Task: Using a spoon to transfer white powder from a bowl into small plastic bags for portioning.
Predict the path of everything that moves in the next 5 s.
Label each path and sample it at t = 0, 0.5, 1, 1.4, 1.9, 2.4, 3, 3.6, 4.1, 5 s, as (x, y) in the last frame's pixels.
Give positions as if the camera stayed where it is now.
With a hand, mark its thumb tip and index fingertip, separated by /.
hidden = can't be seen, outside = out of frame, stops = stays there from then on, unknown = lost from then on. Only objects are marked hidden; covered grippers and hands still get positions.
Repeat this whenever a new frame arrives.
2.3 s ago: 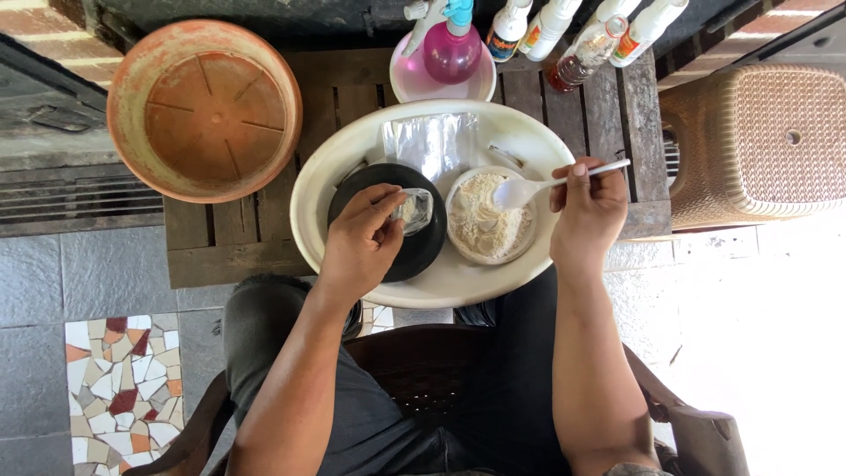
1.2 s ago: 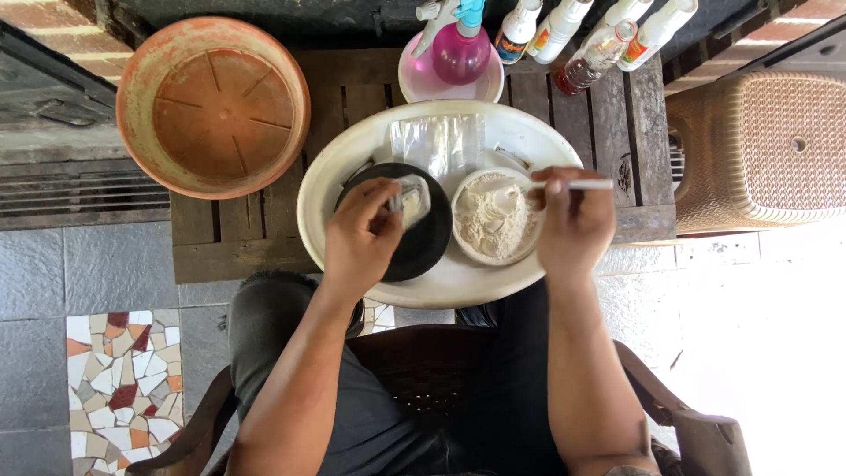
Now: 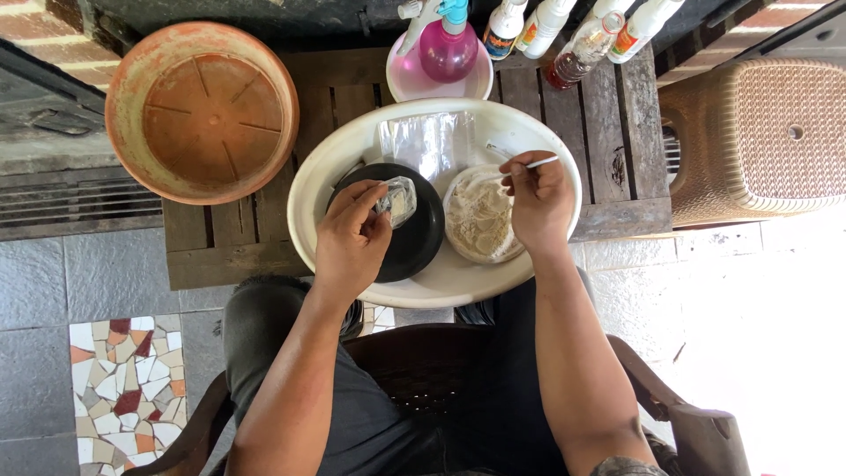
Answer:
white plastic spoon: (513, 171) (530, 172) (522, 184) (521, 190) (534, 188) (529, 184) (533, 177) (522, 183) (525, 180) (528, 178)
right hand: (519, 164)/(516, 165) (540, 163)/(536, 166) (532, 172)/(528, 174) (527, 176)/(524, 175) (545, 176)/(540, 174) (539, 173)/(535, 170) (545, 166)/(541, 167) (533, 170)/(531, 170) (536, 166)/(534, 165) (539, 165)/(536, 164)

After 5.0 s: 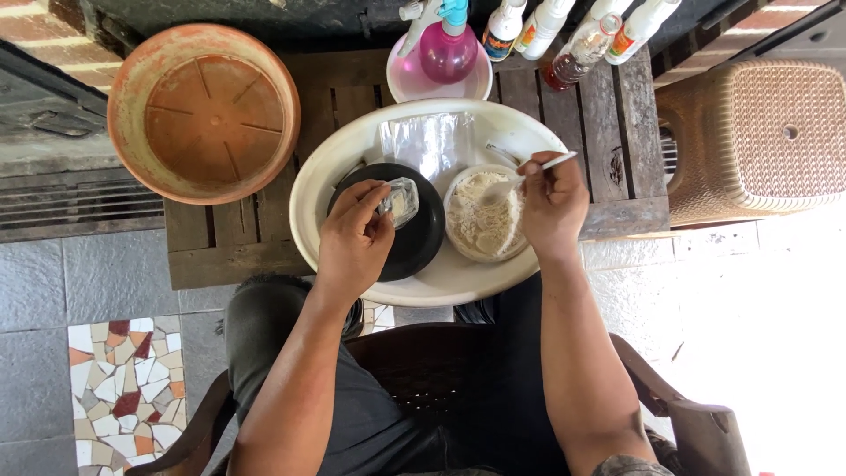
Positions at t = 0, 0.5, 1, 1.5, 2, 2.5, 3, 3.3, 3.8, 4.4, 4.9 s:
white plastic spoon: (527, 176) (531, 173) (536, 171) (532, 172) (550, 172) (533, 189) (459, 209) (440, 227) (493, 196) (551, 172) (539, 176)
small clear plastic bag with powder: (400, 201) (400, 199) (407, 204) (407, 206) (410, 206) (413, 207) (415, 211) (412, 209) (388, 200) (396, 198) (405, 203)
left hand: (385, 213)/(389, 188) (385, 213)/(388, 188) (391, 217)/(398, 190) (391, 218)/(402, 191) (392, 219)/(401, 193) (402, 221)/(405, 193) (408, 226)/(411, 195) (399, 223)/(401, 192) (364, 213)/(383, 188) (381, 216)/(390, 191) (390, 220)/(402, 201)
right hand: (539, 163)/(536, 162) (542, 160)/(540, 158) (550, 160)/(549, 157) (543, 158)/(542, 157) (569, 154)/(568, 151) (556, 173)/(554, 171) (451, 206)/(458, 201) (432, 226)/(432, 228) (510, 192)/(505, 191) (574, 158)/(564, 162) (558, 157)/(550, 159)

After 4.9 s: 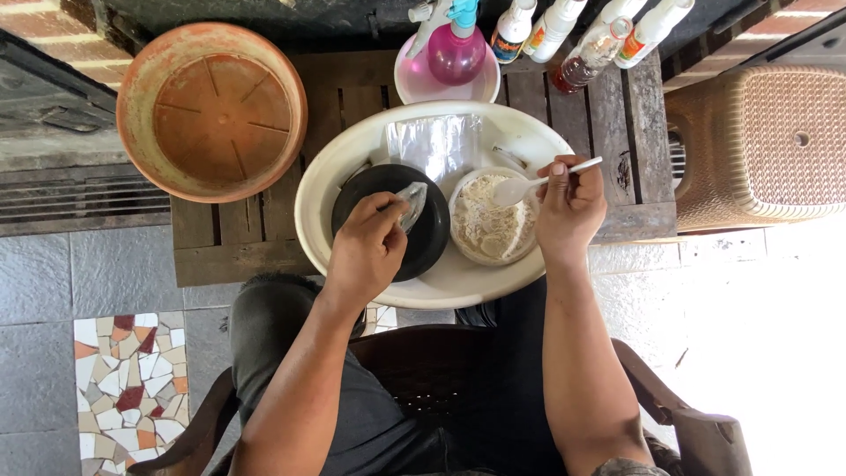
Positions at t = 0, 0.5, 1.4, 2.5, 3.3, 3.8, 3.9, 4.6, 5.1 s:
white plastic spoon: (546, 180) (544, 182) (541, 182) (545, 181) (540, 181) (537, 181) (545, 179) (537, 193) (434, 227)
right hand: (565, 161)/(557, 163) (560, 164)/(555, 165) (558, 167)/(553, 165) (561, 166)/(556, 163) (555, 165)/(551, 163) (550, 165)/(545, 164) (563, 164)/(558, 161) (565, 176)/(554, 172) (419, 230)/(423, 224)

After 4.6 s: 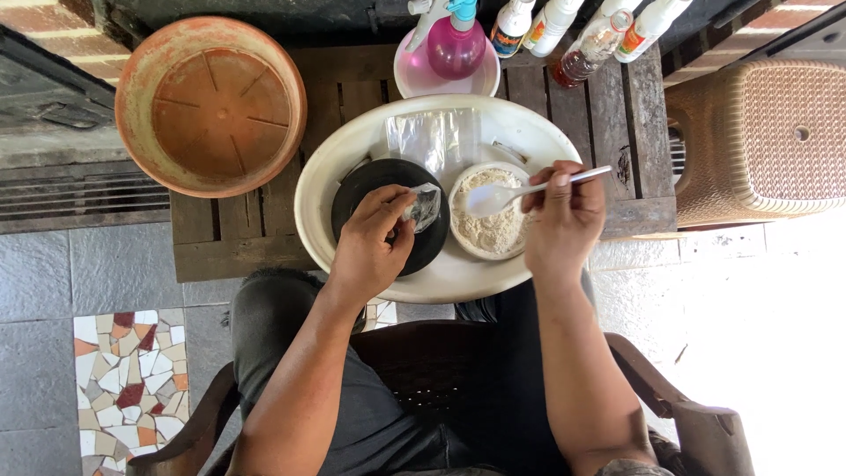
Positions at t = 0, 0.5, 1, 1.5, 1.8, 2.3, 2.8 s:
white plastic spoon: (537, 188) (434, 222) (443, 218) (489, 201) (452, 211) (460, 222) (465, 212)
small clear plastic bag with powder: (424, 205) (423, 204) (419, 206) (402, 209) (397, 224) (385, 224) (391, 207)
left hand: (409, 220)/(415, 197) (410, 222)/(413, 196) (403, 218)/(410, 193) (377, 217)/(392, 192) (372, 230)/(378, 206) (352, 226)/(350, 201) (352, 214)/(349, 193)
right hand: (565, 170)/(554, 167) (419, 225)/(423, 219) (445, 217)/(439, 217) (487, 201)/(475, 215) (424, 220)/(423, 186) (430, 216)/(429, 214) (451, 207)/(450, 208)

